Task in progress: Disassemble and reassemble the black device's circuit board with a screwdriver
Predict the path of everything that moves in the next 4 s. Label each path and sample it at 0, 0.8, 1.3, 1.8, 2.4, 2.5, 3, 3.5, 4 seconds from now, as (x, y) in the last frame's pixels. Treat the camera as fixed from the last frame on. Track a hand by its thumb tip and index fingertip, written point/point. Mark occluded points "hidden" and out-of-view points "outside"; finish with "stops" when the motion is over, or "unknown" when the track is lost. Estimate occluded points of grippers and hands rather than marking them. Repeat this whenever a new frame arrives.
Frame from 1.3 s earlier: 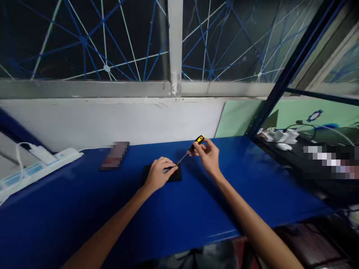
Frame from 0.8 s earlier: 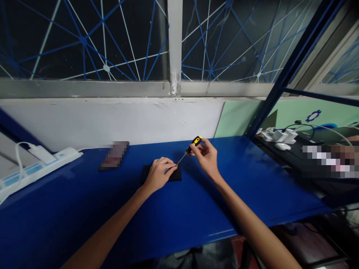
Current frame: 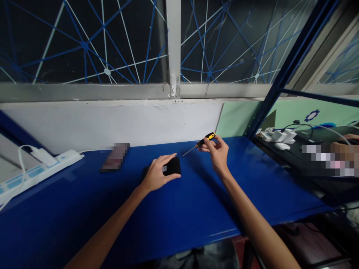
black and yellow screwdriver: (199, 144) (196, 145) (197, 146) (196, 151) (195, 159) (196, 160) stops
flat black rectangular device: (164, 168) (163, 168) (163, 169) (162, 170) (160, 175) stops
left hand: (180, 175)/(178, 154) (179, 173)/(177, 154) (179, 175)/(178, 156) (178, 177)/(177, 157) (179, 183)/(179, 162) (179, 184)/(180, 163) stops
right hand: (205, 139)/(207, 138) (202, 141)/(205, 140) (201, 142)/(205, 141) (199, 148)/(201, 143) (201, 156)/(202, 155) (200, 156)/(204, 159) (199, 158)/(204, 160) stops

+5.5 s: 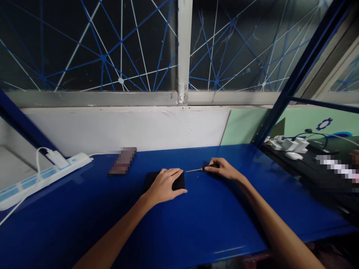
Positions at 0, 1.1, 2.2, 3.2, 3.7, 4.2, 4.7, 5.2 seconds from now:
black and yellow screwdriver: (203, 169) (202, 169) (213, 165) (203, 169) (202, 169) (201, 170) (202, 170) (207, 171)
left hand: (188, 192)/(186, 172) (188, 191)/(186, 172) (188, 189)/(186, 170) (185, 178)/(185, 172) (184, 175)/(185, 177) (183, 175)/(185, 176) (183, 176)/(186, 177) (178, 172)/(182, 175)
right hand: (206, 169)/(211, 169) (205, 169)/(210, 171) (214, 156)/(220, 167) (205, 160)/(216, 169) (204, 160)/(215, 170) (204, 161)/(213, 171) (204, 161)/(211, 171) (207, 162)/(221, 169)

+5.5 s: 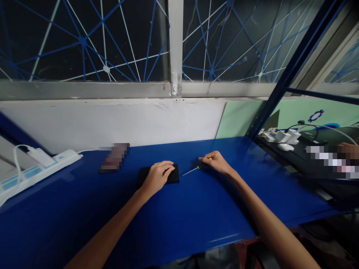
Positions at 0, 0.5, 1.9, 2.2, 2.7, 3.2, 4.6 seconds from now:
right hand: (198, 158)/(210, 165) (198, 159)/(208, 166) (201, 169)/(204, 174) (202, 173)/(206, 174) (203, 176)/(205, 173) (203, 178)/(204, 172) (200, 167)/(205, 176)

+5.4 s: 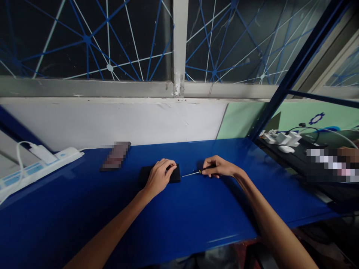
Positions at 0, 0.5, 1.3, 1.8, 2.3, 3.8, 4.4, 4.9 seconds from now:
black and yellow screwdriver: (200, 172) (200, 172) (200, 172) (200, 173) (196, 165) (193, 166) (200, 162) (201, 162)
left hand: (175, 166)/(176, 168) (175, 167)/(178, 169) (176, 165)/(175, 170) (175, 164)/(174, 171) (173, 161)/(172, 170) (173, 161)/(176, 168) (164, 182)/(173, 164) (170, 170)/(166, 153)
right hand: (203, 174)/(205, 173) (203, 177)/(203, 172) (202, 169)/(206, 177) (202, 171)/(205, 178) (199, 161)/(202, 171) (194, 166)/(199, 171) (201, 161)/(206, 167) (202, 161)/(207, 167)

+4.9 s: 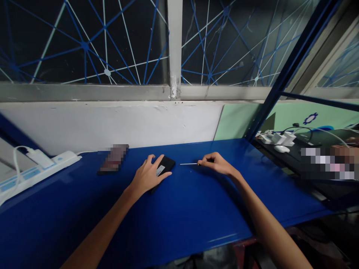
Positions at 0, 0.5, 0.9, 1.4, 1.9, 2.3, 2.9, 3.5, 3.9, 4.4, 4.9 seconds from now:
black and yellow screwdriver: (198, 164) (199, 163) (199, 163) (200, 166) (196, 171) stops
flat black rectangular device: (159, 173) (160, 176) (161, 177) (158, 181) stops
left hand: (168, 172)/(164, 156) (166, 168)/(158, 156) (148, 187)/(172, 172) (161, 196)/(165, 174) (162, 196)/(166, 175) (165, 196)/(169, 175) (176, 197)/(177, 173) stops
right hand: (199, 163)/(204, 168) (200, 161)/(206, 168) (200, 160)/(206, 168) (200, 165)/(207, 170) (196, 170)/(201, 175) (196, 172)/(200, 175) (196, 168)/(201, 177) (195, 169)/(200, 176) (196, 173)/(201, 175) (197, 176)/(200, 171) (197, 177)/(198, 171)

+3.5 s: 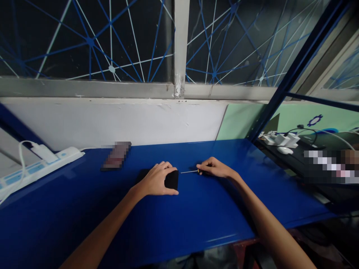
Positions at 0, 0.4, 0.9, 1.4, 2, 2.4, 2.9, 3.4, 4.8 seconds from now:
right hand: (198, 168)/(202, 175) (199, 172)/(203, 174) (199, 175)/(202, 170) (199, 176)/(200, 170) (199, 177)/(200, 170) (199, 172)/(202, 176) (200, 176)/(201, 168) (199, 173)/(202, 173) (198, 175)/(200, 168)

